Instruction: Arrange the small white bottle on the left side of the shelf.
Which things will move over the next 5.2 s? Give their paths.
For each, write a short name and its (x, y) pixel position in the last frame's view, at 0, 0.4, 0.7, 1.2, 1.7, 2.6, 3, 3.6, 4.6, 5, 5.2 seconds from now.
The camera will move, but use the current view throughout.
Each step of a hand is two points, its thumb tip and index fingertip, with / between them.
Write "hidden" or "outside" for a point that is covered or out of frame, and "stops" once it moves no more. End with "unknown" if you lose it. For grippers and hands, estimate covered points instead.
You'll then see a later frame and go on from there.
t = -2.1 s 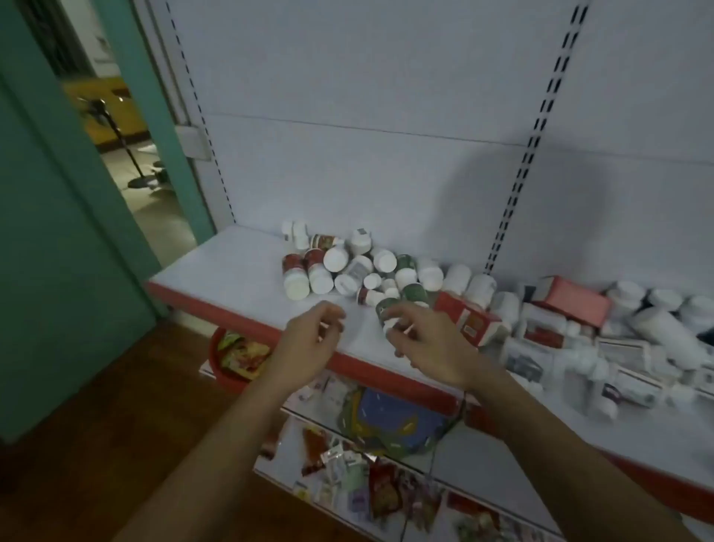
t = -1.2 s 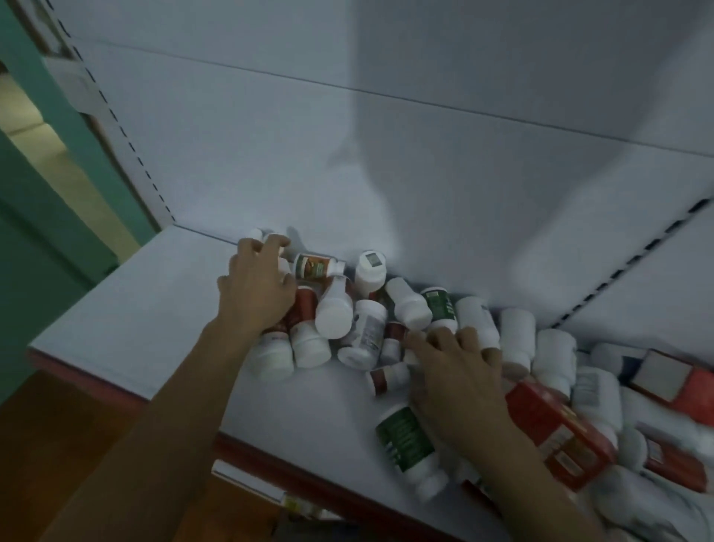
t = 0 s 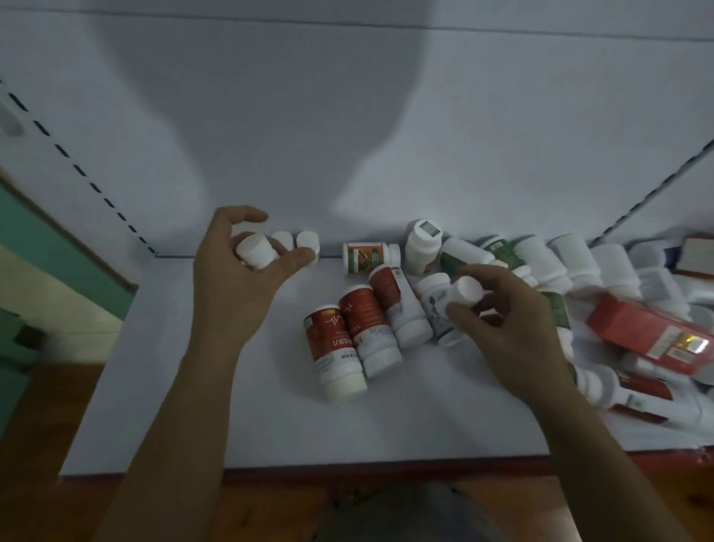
small white bottle: (255, 250) (360, 300) (661, 320) outside outside outside outside outside hidden hidden hidden
small white bottle with yellow label: (463, 294) (529, 312) outside outside outside outside outside hidden hidden hidden hidden
left hand: (310, 250)/(267, 221) (363, 255)/(364, 260) (657, 304)/(660, 296) outside outside outside outside outside outside outside outside
right hand: (447, 309)/(456, 275) (512, 321)/(518, 294) outside outside outside outside outside outside outside outside outside

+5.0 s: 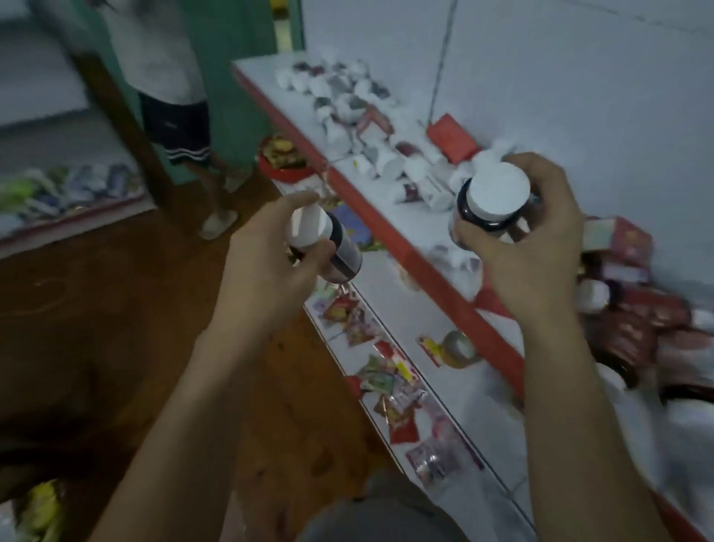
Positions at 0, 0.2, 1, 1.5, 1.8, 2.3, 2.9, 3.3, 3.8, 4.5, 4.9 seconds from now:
small white bottle: hidden hidden (327, 59) (327, 59) (327, 59) (328, 58) (326, 46) outside (353, 84) outside outside
small white bottle with yellow label: hidden hidden (331, 60) (331, 60) (331, 60) (329, 60) (328, 57) (319, 45) (385, 152) outside outside
dark bottle with pink label and white cap: (325, 242) (237, 199) (217, 49) (265, 37) (272, 40) stops
dark bottle with pink label and white cap: (491, 203) (354, 156) (270, 50) (285, 53) stops
left hand: (333, 239)/(319, 193) (238, 189)/(222, 158) (220, 41)/(213, 23) (269, 33)/(272, 21) (286, 22)/(290, 18) (316, 52)/(328, 53) (320, 35)/(323, 36) outside (351, 44)/(361, 74) outside unknown
right hand: (458, 228)/(504, 172) (332, 172)/(350, 125) (257, 49)/(270, 25) (273, 49)/(287, 33) (297, 38)/(313, 26) (320, 66)/(329, 54) (322, 54)/(331, 52) (312, 39)/(318, 37) (378, 144)/(389, 142) outside unknown

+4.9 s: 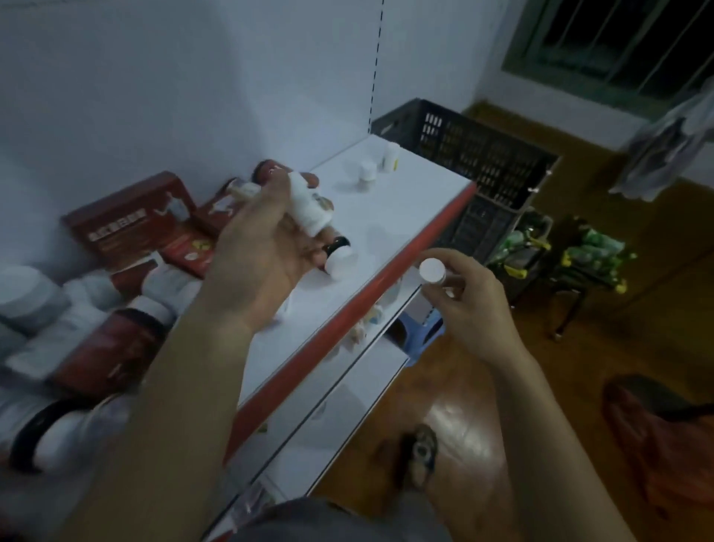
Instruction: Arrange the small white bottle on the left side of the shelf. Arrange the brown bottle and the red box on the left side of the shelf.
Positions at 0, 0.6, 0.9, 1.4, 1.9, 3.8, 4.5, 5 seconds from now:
small white bottle: (306, 204) (380, 188) (375, 184) (375, 184) (375, 184) hidden hidden hidden
small white bottle with yellow label: (432, 273) (411, 167) (408, 164) (407, 168) (407, 168) hidden hidden hidden
left hand: (288, 171)/(318, 192) (391, 189)/(380, 182) (364, 175)/(342, 165) (333, 200)/(322, 204) (351, 245)/(306, 226) unknown
right hand: (422, 284)/(421, 256) (410, 174)/(406, 160) (408, 169)/(413, 153) (351, 190)/(342, 183) (290, 214)/(266, 207) unknown

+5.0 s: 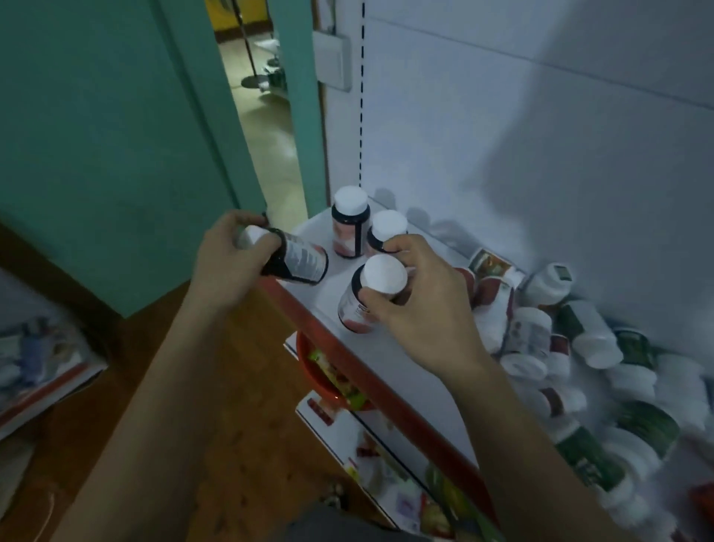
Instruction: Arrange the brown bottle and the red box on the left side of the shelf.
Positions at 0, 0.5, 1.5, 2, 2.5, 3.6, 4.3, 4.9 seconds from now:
dark bottle with pink label and white cap: (286, 255) (328, 240) (330, 243) (330, 243) (330, 243) hidden hidden hidden
dark bottle with pink label and white cap: (371, 293) (377, 273) (378, 264) (378, 264) (378, 264) hidden hidden hidden
white bottle with orange label and cap sticker: (495, 268) (495, 268) (495, 268) (495, 268) (499, 286) outside outside outside
white bottle with cap sticker: (548, 285) (548, 285) (548, 285) (548, 285) (548, 282) outside outside outside
white bottle with red label: (492, 311) (492, 311) (508, 324) (511, 346) (514, 347) (514, 347) hidden hidden
left hand: (278, 235)/(270, 223) (330, 237)/(336, 202) (450, 353)/(490, 302) (495, 339)/(504, 303) (484, 289)/(508, 275) outside outside outside
right hand: (364, 293)/(384, 253) (372, 277)/(397, 229) (492, 348)/(523, 312) (524, 354)/(546, 322) (549, 292)/(558, 265) outside unknown

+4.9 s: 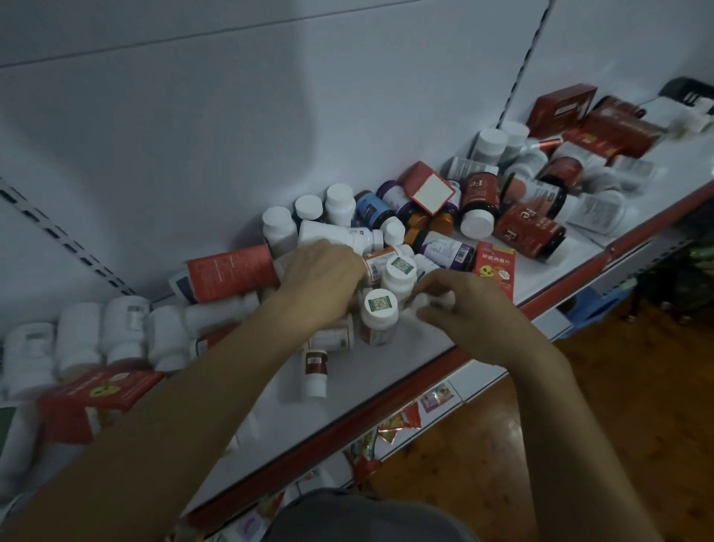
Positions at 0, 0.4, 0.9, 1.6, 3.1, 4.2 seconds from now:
small white bottle: hidden (364, 290) (468, 193) outside hidden hidden
small white bottle with yellow label: (433, 302) (452, 286) (540, 235) outside outside hidden
flat red box: (620, 130) (620, 130) (620, 130) (620, 130) (638, 105) (675, 190)
brown Fe bottle with red label and white cap: hidden (623, 110) (623, 110) (623, 110) (635, 109) (624, 131)
left hand: (356, 287)/(357, 279) (362, 306)/(356, 293) (481, 216)/(482, 176) outside (685, 112)/(680, 109) outside
right hand: (417, 309)/(412, 295) (444, 276)/(447, 267) (519, 243)/(533, 229) outside (691, 112)/(682, 97) (707, 108)/outside

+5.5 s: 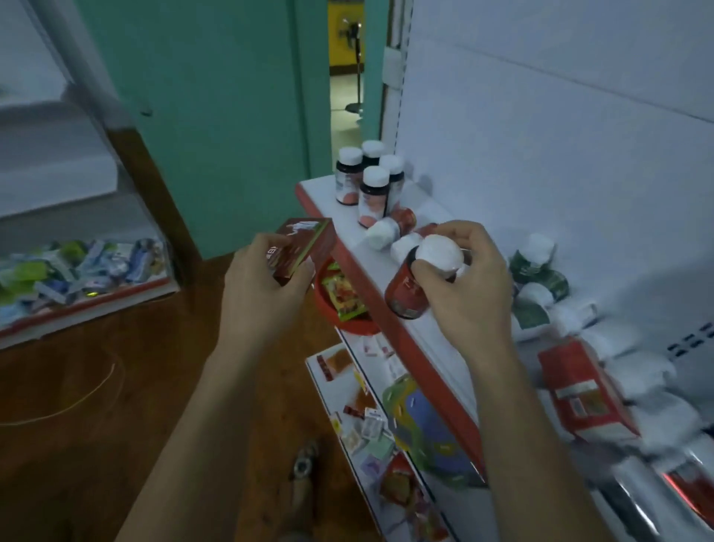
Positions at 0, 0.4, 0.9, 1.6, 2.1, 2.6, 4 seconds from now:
flat red box: (300, 249) (337, 199) (367, 191) (355, 177) hidden hidden hidden
brown Fe bottle with red label and white cap: (422, 277) (436, 187) (449, 200) (448, 193) (448, 193) hidden hidden
left hand: (312, 258)/(290, 238) (337, 219)/(337, 201) (365, 214)/(367, 201) (442, 181)/(450, 180) (597, 328)/(618, 330) outside outside
right hand: (420, 261)/(435, 236) (431, 162)/(444, 147) (440, 178)/(449, 169) (508, 229)/(492, 208) (713, 419)/(698, 385) outside outside

